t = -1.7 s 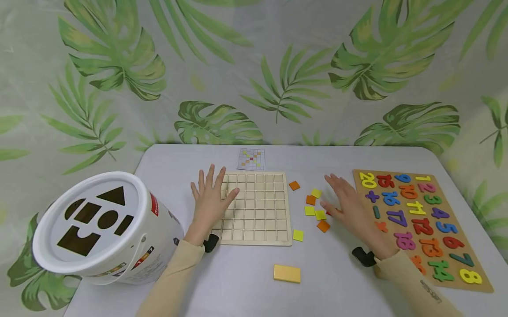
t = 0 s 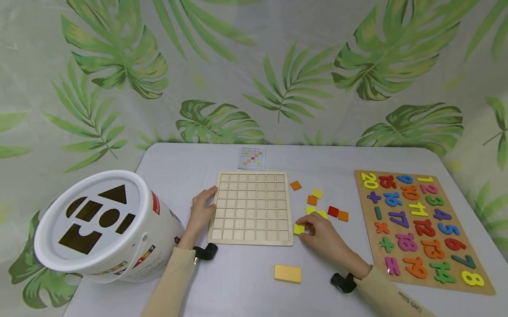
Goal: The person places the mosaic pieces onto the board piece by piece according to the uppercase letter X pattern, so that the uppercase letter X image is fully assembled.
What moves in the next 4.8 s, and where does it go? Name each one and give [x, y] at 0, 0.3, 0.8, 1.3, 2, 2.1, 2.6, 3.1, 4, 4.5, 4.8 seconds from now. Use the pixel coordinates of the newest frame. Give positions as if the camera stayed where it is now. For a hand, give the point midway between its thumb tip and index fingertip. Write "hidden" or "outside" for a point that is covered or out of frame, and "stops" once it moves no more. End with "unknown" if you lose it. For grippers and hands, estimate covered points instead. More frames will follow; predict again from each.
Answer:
yellow square tile: [299, 229] [288, 212] [253, 193] [237, 184] stops
orange square tile: [296, 186] [296, 186] [296, 186] [296, 186] [296, 186] [296, 186] [296, 186] [296, 185] [292, 183] [272, 187] [271, 186]
right hand: [300, 229] [290, 213] [257, 193] [240, 185] [238, 184] [240, 183] [284, 173] [301, 185] [296, 184] [277, 186] [275, 187]

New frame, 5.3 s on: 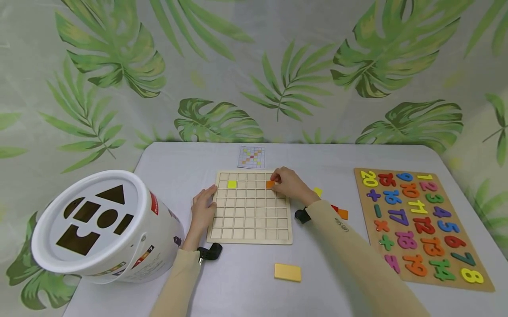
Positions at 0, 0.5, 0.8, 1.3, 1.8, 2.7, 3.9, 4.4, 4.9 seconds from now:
yellow square tile: [318, 191] [318, 191] [318, 193] [318, 191] [301, 184] [245, 193] stops
orange square tile: [311, 199] [311, 199] [311, 199] [311, 199] [311, 199] [311, 199] [311, 199] [312, 198] [291, 193]
right hand: [276, 184] [314, 183] [319, 193] [320, 192] [303, 185] [250, 193] [312, 194] [315, 199] [292, 192]

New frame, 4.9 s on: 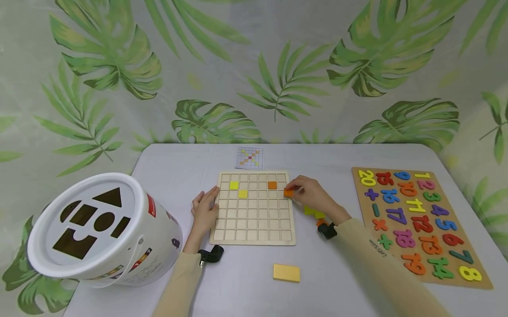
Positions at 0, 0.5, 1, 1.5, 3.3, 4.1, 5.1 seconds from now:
orange square tile: [289, 193] [264, 194] stops
red square tile: [331, 210] [331, 210] [331, 210] [331, 210] [255, 202] stops
right hand: [290, 192] [268, 194] [273, 190] [323, 198] [259, 203] [260, 201] [325, 216]

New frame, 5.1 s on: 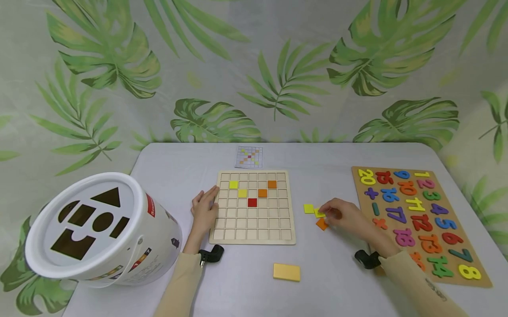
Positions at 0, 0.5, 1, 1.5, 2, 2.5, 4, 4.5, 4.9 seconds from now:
orange square tile: [321, 224] [323, 223] [293, 209] [250, 209] [242, 212] stops
yellow square tile: [309, 209] [309, 209] [309, 209] [309, 209] [309, 209] [309, 209] [291, 205] [264, 212] [263, 212]
right hand: [325, 215] [322, 223] [294, 210] [253, 210] [245, 213] [264, 207] [294, 206] [269, 212] [267, 213]

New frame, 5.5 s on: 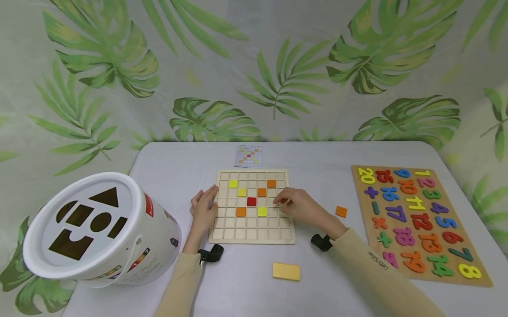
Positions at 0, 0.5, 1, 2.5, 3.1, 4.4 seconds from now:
orange square tile: [341, 211] [341, 211] [341, 213] [233, 223] stops
right hand: [281, 206] [335, 205] [341, 213] [236, 223] [239, 219] [315, 210]

